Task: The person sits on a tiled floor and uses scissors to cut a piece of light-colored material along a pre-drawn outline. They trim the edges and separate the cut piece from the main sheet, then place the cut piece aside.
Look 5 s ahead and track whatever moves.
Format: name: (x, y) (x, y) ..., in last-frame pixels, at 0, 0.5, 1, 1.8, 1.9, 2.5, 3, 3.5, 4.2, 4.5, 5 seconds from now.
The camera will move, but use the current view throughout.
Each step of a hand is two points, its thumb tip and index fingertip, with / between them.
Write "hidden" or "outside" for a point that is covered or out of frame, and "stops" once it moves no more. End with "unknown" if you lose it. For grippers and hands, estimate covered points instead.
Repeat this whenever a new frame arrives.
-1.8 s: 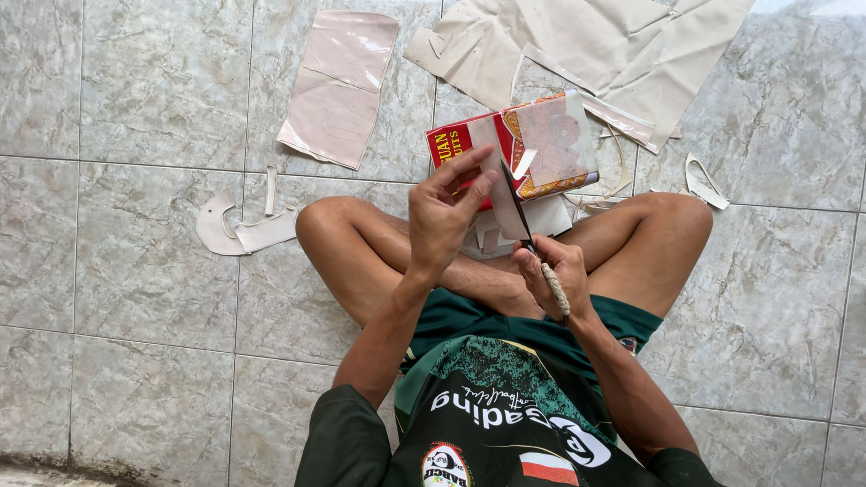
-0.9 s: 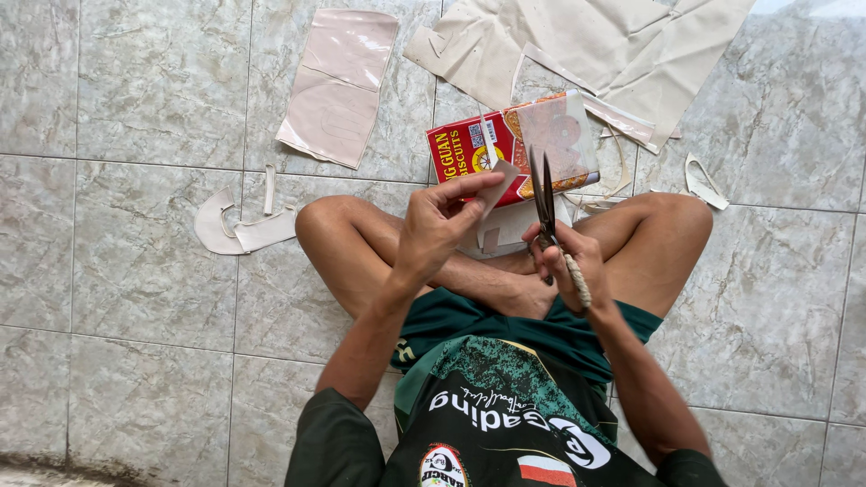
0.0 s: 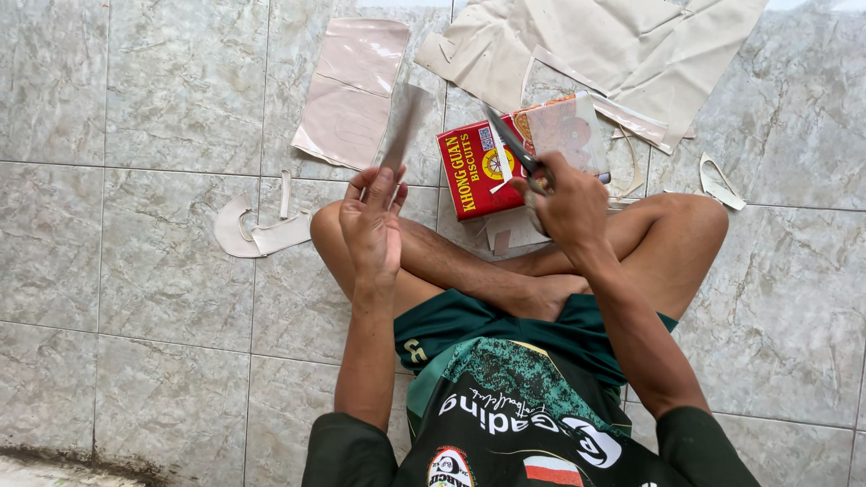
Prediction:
scissors with wrapped handle: (528, 162) (482, 191) (505, 237) (516, 240) (514, 241) (519, 237) (506, 243) (503, 237) (502, 245) (507, 247) (614, 331)
trimmed pale material strip: (405, 131) (400, 146) (448, 150) (465, 154) (464, 158) (482, 172) (465, 176) (466, 192) (438, 202) (434, 213) (558, 210)
left hand: (384, 179)/(377, 171) (415, 170)/(407, 147) (460, 179)/(448, 143) (472, 178)/(462, 146) (468, 173)/(459, 144) (488, 196)/(478, 156) (468, 179)/(455, 146) (475, 201)/(463, 167) (425, 227)/(436, 194) (425, 231)/(436, 201) (520, 239)/(536, 224)
right hand: (513, 184)/(538, 169) (481, 208)/(489, 184) (487, 242)/(489, 238) (498, 244)/(504, 251) (500, 246)/(501, 250) (504, 243)/(502, 245) (491, 254)/(495, 248) (490, 242)/(494, 251) (484, 261)/(491, 251) (485, 261)/(499, 254) (608, 356)/(638, 333)

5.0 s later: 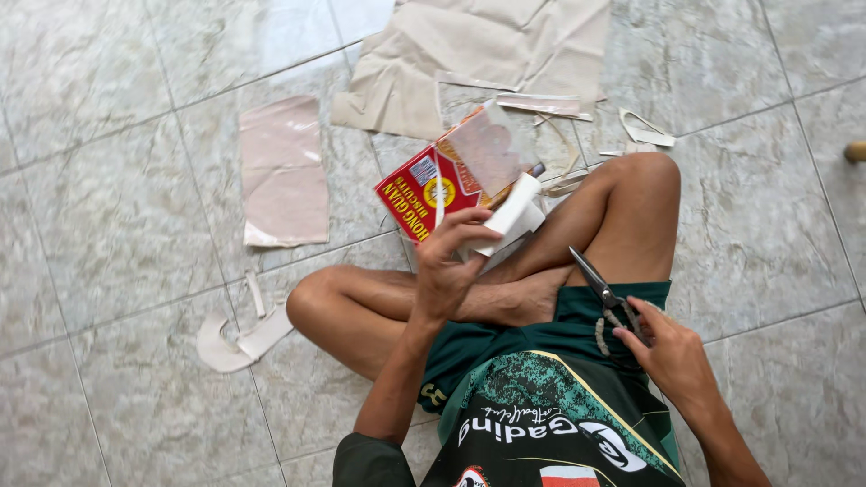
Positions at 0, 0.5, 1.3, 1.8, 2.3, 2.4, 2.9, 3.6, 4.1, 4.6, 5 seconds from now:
scissors with wrapped handle: (609, 298) (620, 282) stops
red Khong Guan biscuit tin: (457, 176) (465, 173) (464, 178) (443, 194) (441, 195) (441, 196) (434, 200) stops
trimmed pale material strip: (509, 212) (610, 191) (541, 141) (481, 151) (481, 151) (481, 151) (480, 146) (489, 155) stops
notched pale pink material piece: (517, 230) (517, 230) (517, 230) (517, 230) (521, 210) (544, 192) stops
thin white offcut sliver: (438, 189) (444, 185) (358, 282) stops
left hand: (487, 251)/(494, 234) (471, 231)/(457, 190) (438, 185)/(413, 153) (421, 206)/(385, 178) (420, 209)/(386, 179) (420, 211)/(386, 180) (476, 154)/(467, 133) (493, 160)/(486, 145) (491, 161)/(486, 148) (494, 160)/(491, 148) (484, 173)/(480, 158)
right hand: (613, 324)/(630, 291) (608, 196)/(599, 189) (531, 138)/(530, 137) (513, 176)/(518, 175) (540, 179)/(546, 175) (569, 152)/(568, 139) (489, 131)/(486, 133) (496, 145)/(492, 147) (492, 139)/(491, 136) (497, 137)/(496, 133) (488, 142)/(487, 154)

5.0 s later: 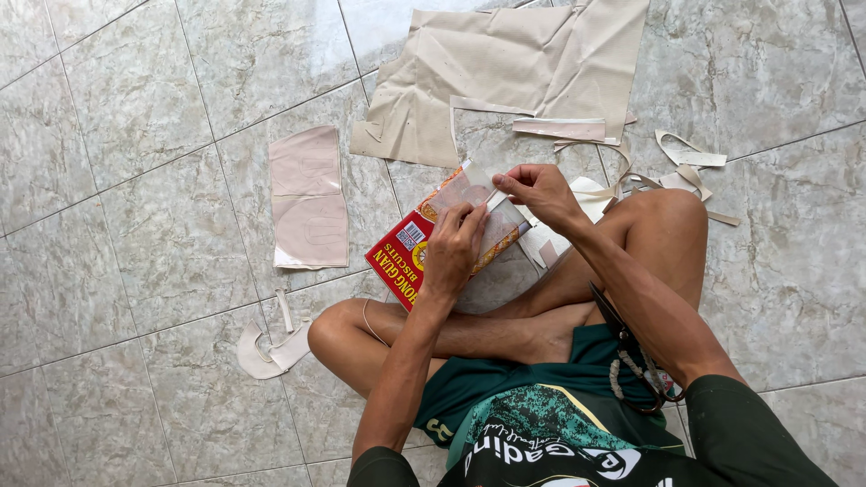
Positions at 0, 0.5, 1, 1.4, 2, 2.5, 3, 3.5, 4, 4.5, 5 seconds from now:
trimmed pale material strip: (497, 199) (500, 193) (501, 189) (502, 188) (502, 187) (501, 186) (507, 177) (523, 171) (525, 168) (565, 163) (495, 205)
left hand: (488, 218)/(484, 203) (494, 208)/(491, 194) (490, 209)/(489, 192) (488, 210)/(486, 194) (488, 210)/(486, 193) (488, 207)/(485, 191) (484, 197)/(479, 186) (487, 202)/(483, 189) (489, 198)/(487, 185) (517, 207)/(504, 185) (496, 215)/(496, 198)
right hand: (498, 180)/(499, 189) (497, 181)/(501, 192) (503, 173)/(506, 185) (507, 167)/(509, 180) (512, 163)/(513, 177) (513, 161)/(514, 177) (539, 140)/(524, 160) (494, 182)/(493, 186) (499, 176)/(498, 184) (532, 161)/(531, 167) (516, 202)/(512, 187)

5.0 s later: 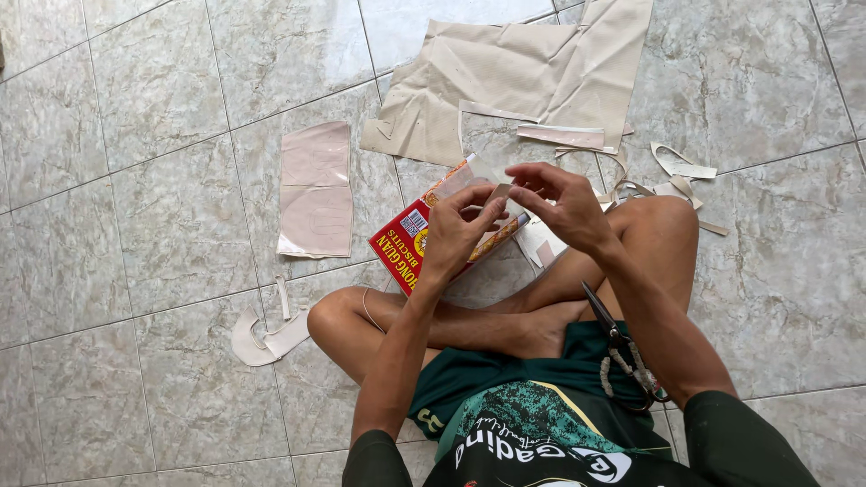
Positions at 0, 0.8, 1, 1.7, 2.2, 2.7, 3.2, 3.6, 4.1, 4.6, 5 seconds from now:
trimmed pale material strip: (498, 195) (499, 187) (500, 188) (498, 191) (508, 175) (504, 179) (505, 175) (511, 170) (510, 168) (554, 160) (675, 116)
left hand: (498, 204)/(499, 189) (495, 198)/(492, 184) (496, 198)/(493, 185) (489, 206)/(489, 190) (495, 197)/(495, 181) (488, 206)/(487, 189) (484, 209)/(484, 193) (493, 196)/(491, 181) (487, 201)/(483, 188) (498, 189)/(497, 176) (583, 162)/(579, 132)
right hand: (518, 193)/(514, 180) (505, 175)/(503, 174) (501, 174)/(502, 168) (501, 178)/(500, 187) (511, 164)/(508, 181) (501, 170)/(504, 182) (499, 174)/(501, 185) (511, 163)/(511, 178) (497, 173)/(499, 188) (540, 156)/(539, 162) (657, 125)/(689, 103)

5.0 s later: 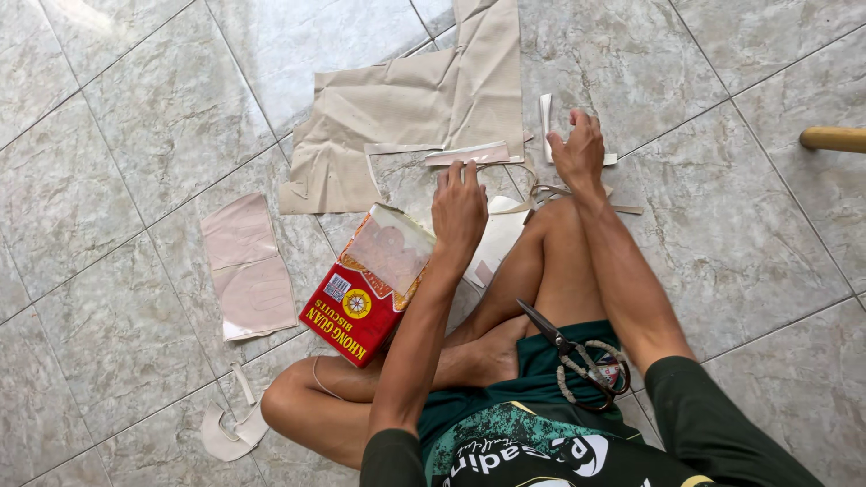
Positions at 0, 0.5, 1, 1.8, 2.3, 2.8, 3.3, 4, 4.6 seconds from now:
scissors with wrapped handle: (562, 344) (562, 344) (562, 344) (562, 344) (562, 344) (562, 344) (562, 344) (555, 326) (551, 304)
narrow folded pale strip: (468, 153) (494, 149) (585, 123) (594, 130) (562, 109) stops
notched pale pink material piece: (495, 241) (495, 241) (495, 241) (495, 241) (495, 241) (477, 217) (484, 246) (368, 244) (394, 244)
thin curved beige scrap: (525, 170) (525, 170) (525, 170) (504, 170) (458, 136) (455, 73) stops
left hand: (485, 184)/(472, 157) (489, 143)/(488, 137) (503, 144)/(485, 121) (491, 196)/(486, 193) (456, 163)/(449, 144) (438, 235)/(472, 225) (461, 279)/(471, 266) (333, 289)/(331, 276) (355, 300)/(355, 287)
right hand: (546, 130)/(567, 104) (520, 127)/(524, 111) (613, 73)/(616, 60) (587, 112)/(617, 96) (506, 166)/(522, 145) (499, 244)/(498, 236) (498, 240)/(486, 238) (537, 340)/(539, 317) (527, 338)/(527, 310)

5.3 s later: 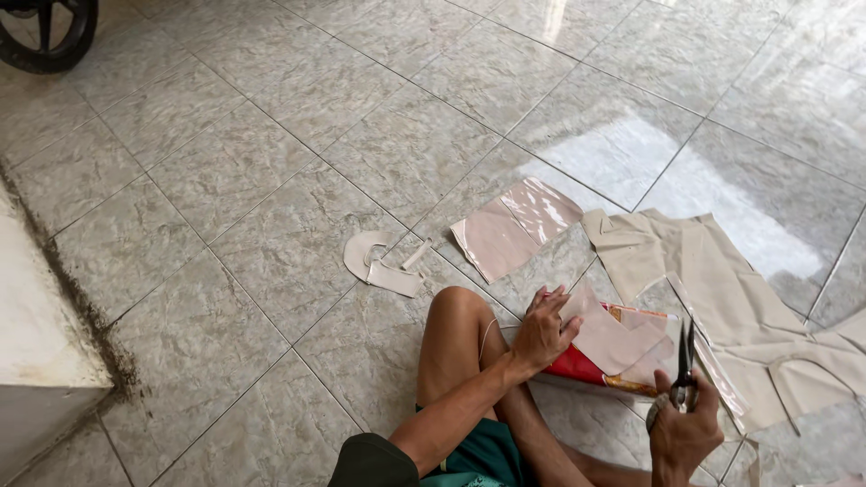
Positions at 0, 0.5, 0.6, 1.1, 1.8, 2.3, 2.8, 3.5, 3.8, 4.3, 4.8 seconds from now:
scissors with wrapped handle: (683, 386) (656, 378) (659, 374) (649, 376) (650, 379) (606, 291) (559, 138) (11, 15) outside outside outside
notched pale pink material piece: (609, 334) (605, 341) (606, 341) (603, 341) (604, 342) (441, 212) (424, 77) outside outside outside outside
left hand: (580, 319)/(569, 299) (585, 333)/(575, 317) (583, 329)/(580, 309) (580, 326)/(583, 308) (581, 323)/(585, 305) (420, 206)/(431, 218) (421, 62)/(415, 77) outside outside outside outside
right hand: (662, 376)/(693, 382) (635, 376)/(666, 382) (635, 370)/(663, 375) (627, 373)/(656, 381) (629, 375)/(658, 379) (597, 310)/(616, 293) (548, 149)/(567, 135) outside outside outside outside

